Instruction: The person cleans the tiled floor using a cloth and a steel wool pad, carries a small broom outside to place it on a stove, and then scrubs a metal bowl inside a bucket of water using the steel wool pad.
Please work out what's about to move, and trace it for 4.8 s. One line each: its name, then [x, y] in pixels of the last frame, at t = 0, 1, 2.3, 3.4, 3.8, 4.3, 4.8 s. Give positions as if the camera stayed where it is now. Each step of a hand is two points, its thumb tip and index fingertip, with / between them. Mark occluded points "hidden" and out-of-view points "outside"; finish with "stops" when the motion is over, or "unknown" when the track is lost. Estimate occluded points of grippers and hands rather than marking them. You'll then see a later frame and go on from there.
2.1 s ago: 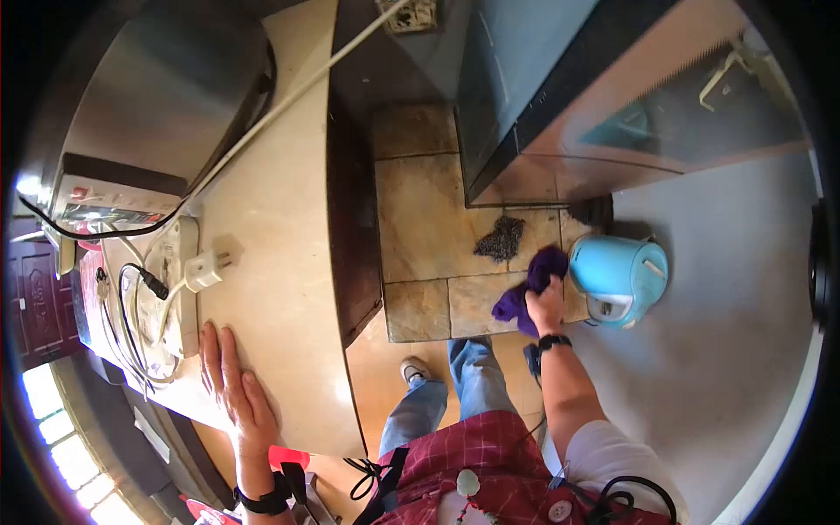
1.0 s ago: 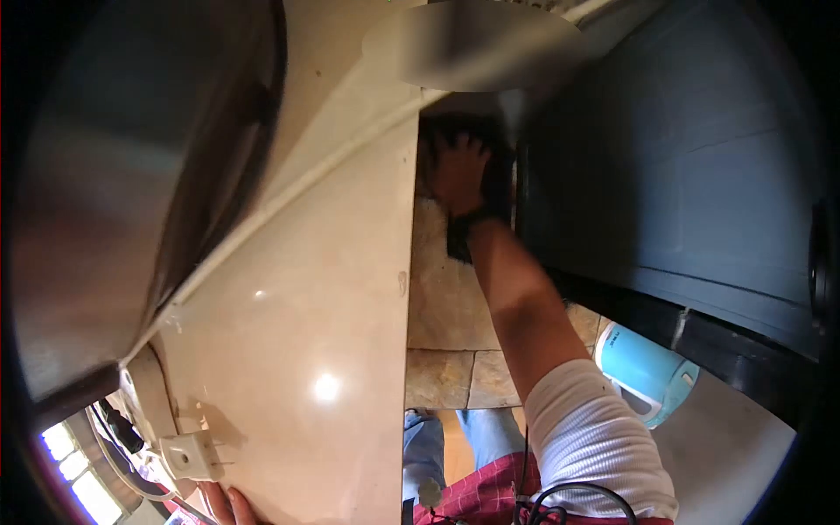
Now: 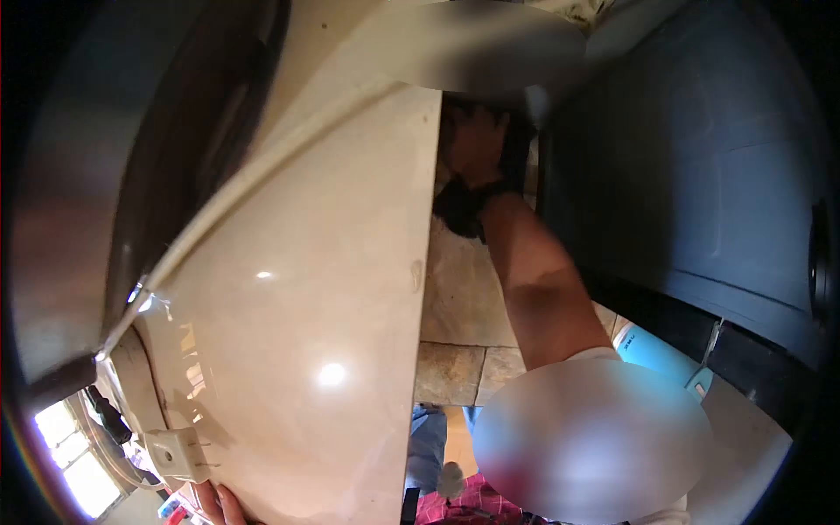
purple cloth: [478, 177] [508, 184] [475, 303] [501, 503] [589, 501] [634, 459] [557, 467]
left hand: outside/[217, 480] outside/[217, 482] outside/[220, 484] [256, 523]/[222, 504] outside outside/[578, 507] [555, 492]/[568, 476]
right hand: [444, 133]/[453, 117] [478, 149]/[502, 138] [414, 335]/[406, 310] [505, 523]/[512, 508] [607, 512]/[602, 499] [653, 483]/[649, 464] [603, 522]/[599, 491]

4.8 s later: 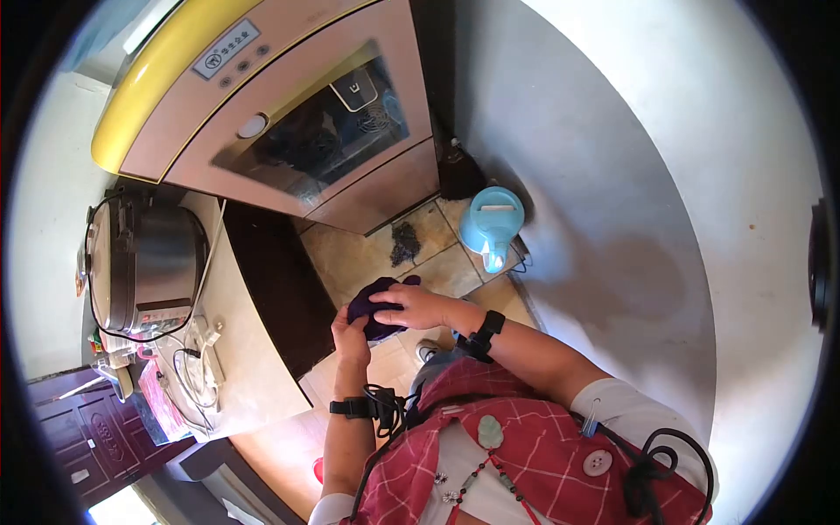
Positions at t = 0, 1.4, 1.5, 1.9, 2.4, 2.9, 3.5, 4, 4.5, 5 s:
purple cloth: [375, 307] [385, 290] stops
white plastic bag: hidden hidden hidden hidden [466, 94] [340, 368] [330, 333] [315, 284] [304, 437] outside
small brown hand broom: [458, 171] [458, 171] [458, 171] [456, 174] [476, 203] [394, 359] [385, 374] [370, 340] [351, 434] [333, 520]
left hand: [367, 316]/[364, 302] [386, 385]/[388, 381] [388, 392]/[391, 386] [406, 385]/[396, 380] [402, 352]/[389, 331] [405, 410]/[374, 373] [391, 362]/[381, 355] [375, 321]/[361, 313] [348, 448]/[339, 445] outside
right hand: [383, 313]/[377, 299] [419, 132]/[429, 127] [420, 132]/[430, 127] [429, 123]/[438, 118] [476, 151]/[493, 137] [385, 383]/[394, 347] [399, 383]/[386, 373] [397, 328]/[367, 307] [427, 363]/[416, 356] [354, 457]/[345, 451]

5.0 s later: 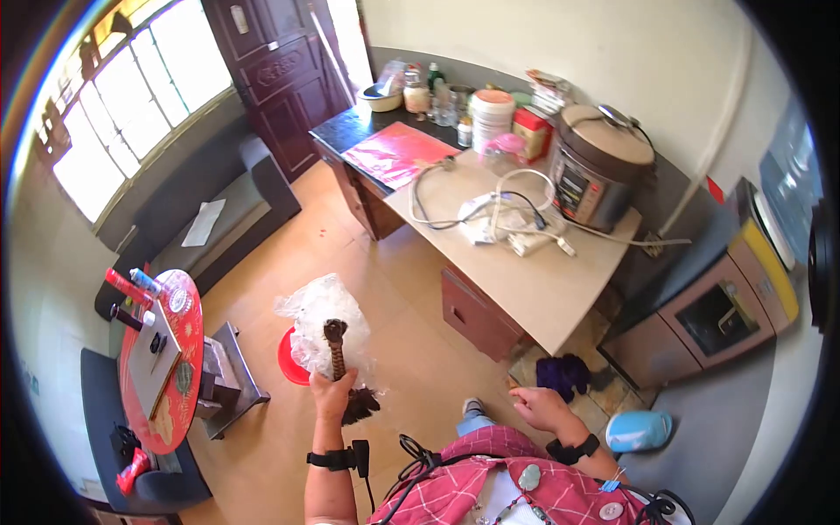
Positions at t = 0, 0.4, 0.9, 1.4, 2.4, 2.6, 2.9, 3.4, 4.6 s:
white plastic bag: [323, 322] [254, 273] [206, 260] [201, 204] [255, 116] [273, 105] [295, 89] [334, 67] [390, 50]
small brown hand broom: [345, 381] [291, 326] [248, 307] [234, 239] [268, 141] [283, 128] [301, 113] [337, 84] [387, 59]
left hand: [355, 368]/[347, 364] [287, 299]/[283, 298] [223, 267]/[221, 270] [211, 207]/[211, 210] [261, 118]/[261, 121] [279, 106]/[279, 109] [300, 93]/[301, 95] [338, 71]/[339, 72] [388, 51]/[390, 52]
right hand: [517, 406]/[513, 394] [433, 324]/[427, 317] [317, 234]/[313, 233] [279, 176]/[279, 177] [287, 110]/[288, 110] [301, 108]/[302, 109] [323, 96]/[324, 97] [355, 75]/[356, 76] [390, 53]/[394, 54]

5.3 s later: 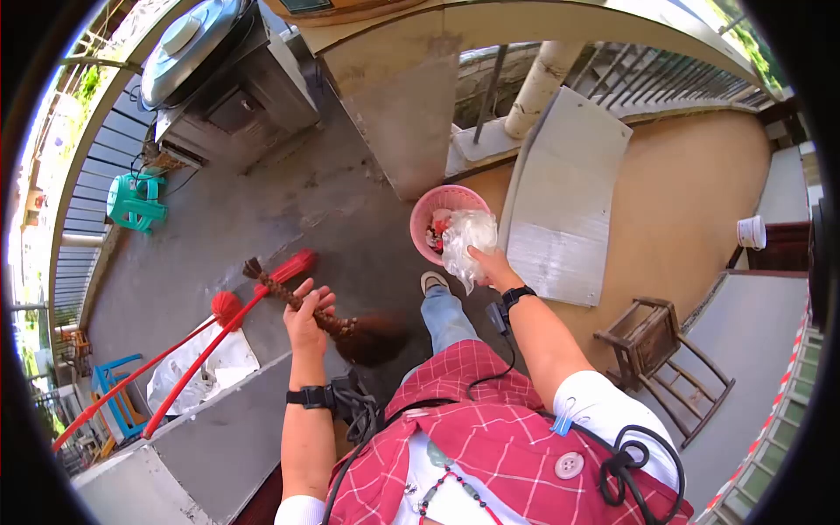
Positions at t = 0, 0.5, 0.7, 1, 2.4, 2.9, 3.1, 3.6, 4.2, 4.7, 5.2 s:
white plastic bag: [469, 244] [400, 216] hidden hidden hidden hidden hidden hidden hidden hidden hidden
small brown hand broom: [332, 324] [263, 282] [223, 263] [167, 266] [234, 40] hidden hidden hidden hidden hidden hidden
left hand: [314, 292]/[310, 280] [264, 262]/[262, 256] [230, 260]/[228, 253] [187, 271]/[182, 263] [166, 258]/[167, 259] [131, 279]/[131, 280] [106, 320]/[102, 316] unknown
right hand: [472, 249]/[485, 248] [369, 238]/[372, 228] [237, 245]/[236, 225] [149, 268]/[149, 257] [212, 87]/[216, 72] [202, 169]/[197, 167] [195, 237]/[192, 242] [239, 341]/[239, 342] [335, 417]/[335, 411] [343, 462]/[344, 455] [351, 502]/[354, 497]

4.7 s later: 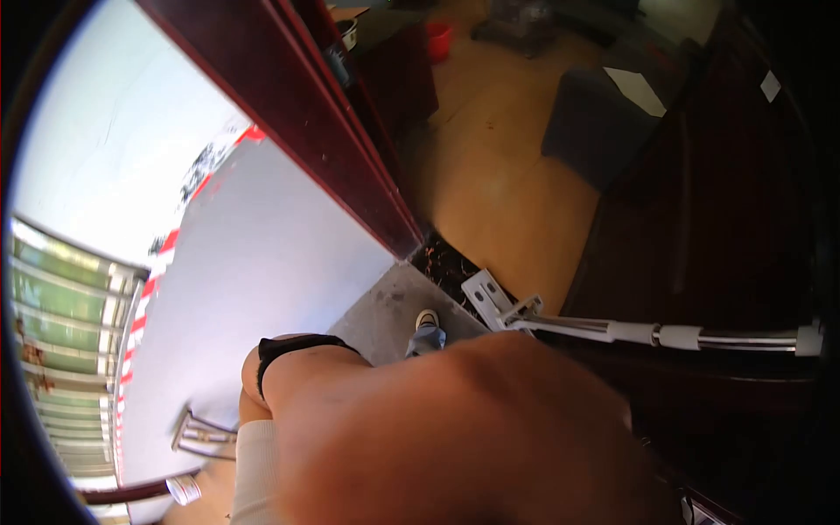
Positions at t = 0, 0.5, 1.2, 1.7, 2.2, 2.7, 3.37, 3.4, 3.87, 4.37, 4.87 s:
left hand: outside [436, 15]/[443, 20] [477, 6]/[481, 10] outside outside outside outside outside outside [284, 16]/[286, 16] [286, 44]/[287, 45]
right hand: [540, 372]/[539, 377] [519, 313]/[517, 319] [565, 193]/[565, 199] [563, 128]/[563, 134] [543, 47]/[542, 48] [501, 22]/[502, 23] [435, 11]/[436, 12] [432, 9]/[433, 10] [380, 3]/[382, 4] [353, 6]/[353, 7] [296, 18]/[296, 20]

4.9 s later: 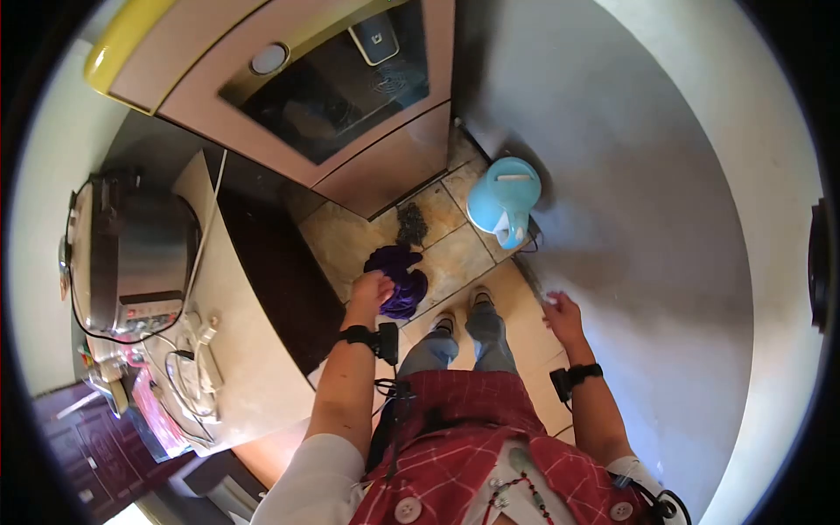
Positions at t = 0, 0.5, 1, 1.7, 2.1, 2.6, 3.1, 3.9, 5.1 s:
purple cloth: [398, 280] [393, 276] [390, 305] [395, 293] [396, 294] [397, 289] [397, 370] [385, 370] [425, 279]
light blue electric kettle: [504, 198] [499, 199] [396, 259] [317, 245] stops
round white kettle base: hidden hidden [463, 220] [463, 220] [483, 219] [469, 246] [312, 386] [244, 398] [255, 385]
left hand: [377, 270]/[380, 269] [395, 283]/[379, 269] [392, 323]/[376, 316] [394, 326]/[383, 318] [392, 316]/[375, 310] [404, 313]/[388, 306] [382, 369]/[370, 355] [380, 381]/[371, 368] [412, 282]/[402, 277]
right hand: [544, 303]/[549, 296] [507, 236]/[510, 230] [436, 292]/[431, 285] [331, 278]/[332, 265] [502, 245]/[505, 228] [506, 274]/[509, 271] [388, 346]/[386, 347] [250, 339]/[249, 342] [459, 139]/[458, 129]

